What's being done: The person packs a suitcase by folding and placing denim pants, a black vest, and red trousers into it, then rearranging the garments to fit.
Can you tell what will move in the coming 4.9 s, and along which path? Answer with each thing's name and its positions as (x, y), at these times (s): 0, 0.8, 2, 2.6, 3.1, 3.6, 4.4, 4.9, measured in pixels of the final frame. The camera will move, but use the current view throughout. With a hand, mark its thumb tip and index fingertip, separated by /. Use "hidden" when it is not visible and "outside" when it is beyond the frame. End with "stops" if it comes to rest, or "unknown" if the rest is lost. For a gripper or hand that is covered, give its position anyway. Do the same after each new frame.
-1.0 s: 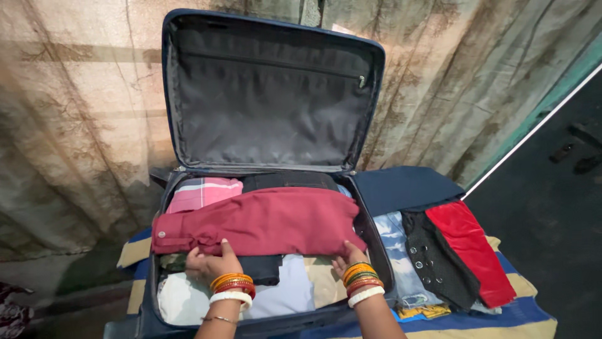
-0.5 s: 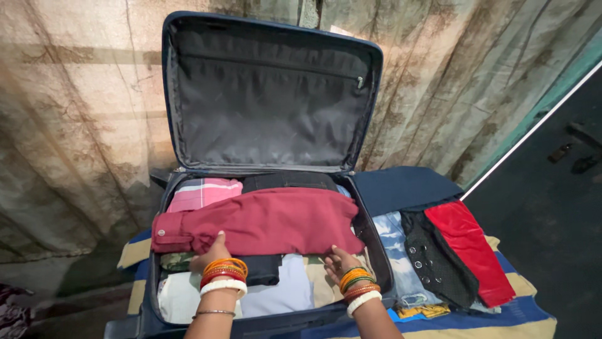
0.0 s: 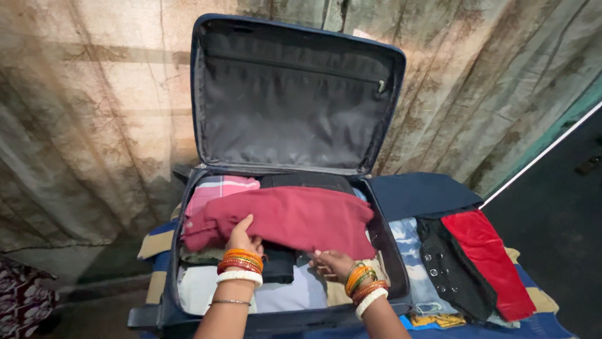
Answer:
dark red trousers: (282, 219) (295, 227) (264, 242) (266, 249) (277, 244) (294, 232) (448, 236) (420, 220)
left hand: (250, 215)/(250, 222) (270, 217)/(284, 208) (221, 234)/(219, 243) (218, 242)/(216, 240) (220, 235)/(229, 244) (245, 229)/(251, 222) (407, 220)/(405, 226) (391, 229)/(366, 222)
right hand: (318, 251)/(315, 261) (308, 241)/(327, 183) (307, 237)/(317, 229) (322, 257)/(321, 265) (343, 247)/(342, 247) (360, 239)/(352, 232) (496, 247)/(489, 239) (465, 235)/(460, 232)

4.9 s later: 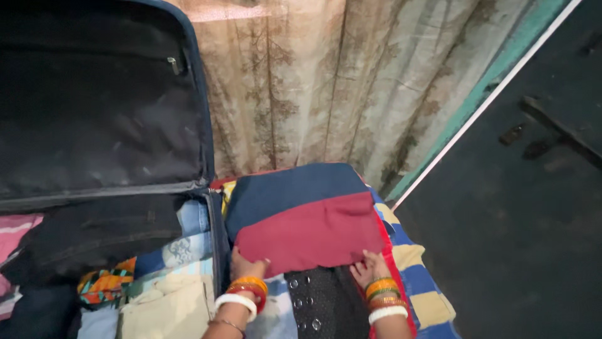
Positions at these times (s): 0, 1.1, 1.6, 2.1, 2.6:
left hand: (265, 255)/(237, 247) (291, 256)/(263, 232) (292, 254)/(265, 230) (296, 255)/(268, 230) (298, 256)/(269, 231)
right hand: (367, 248)/(367, 242) (360, 229)/(379, 214) (370, 215)/(376, 216) (363, 213)/(375, 212) (315, 244)/(326, 219)

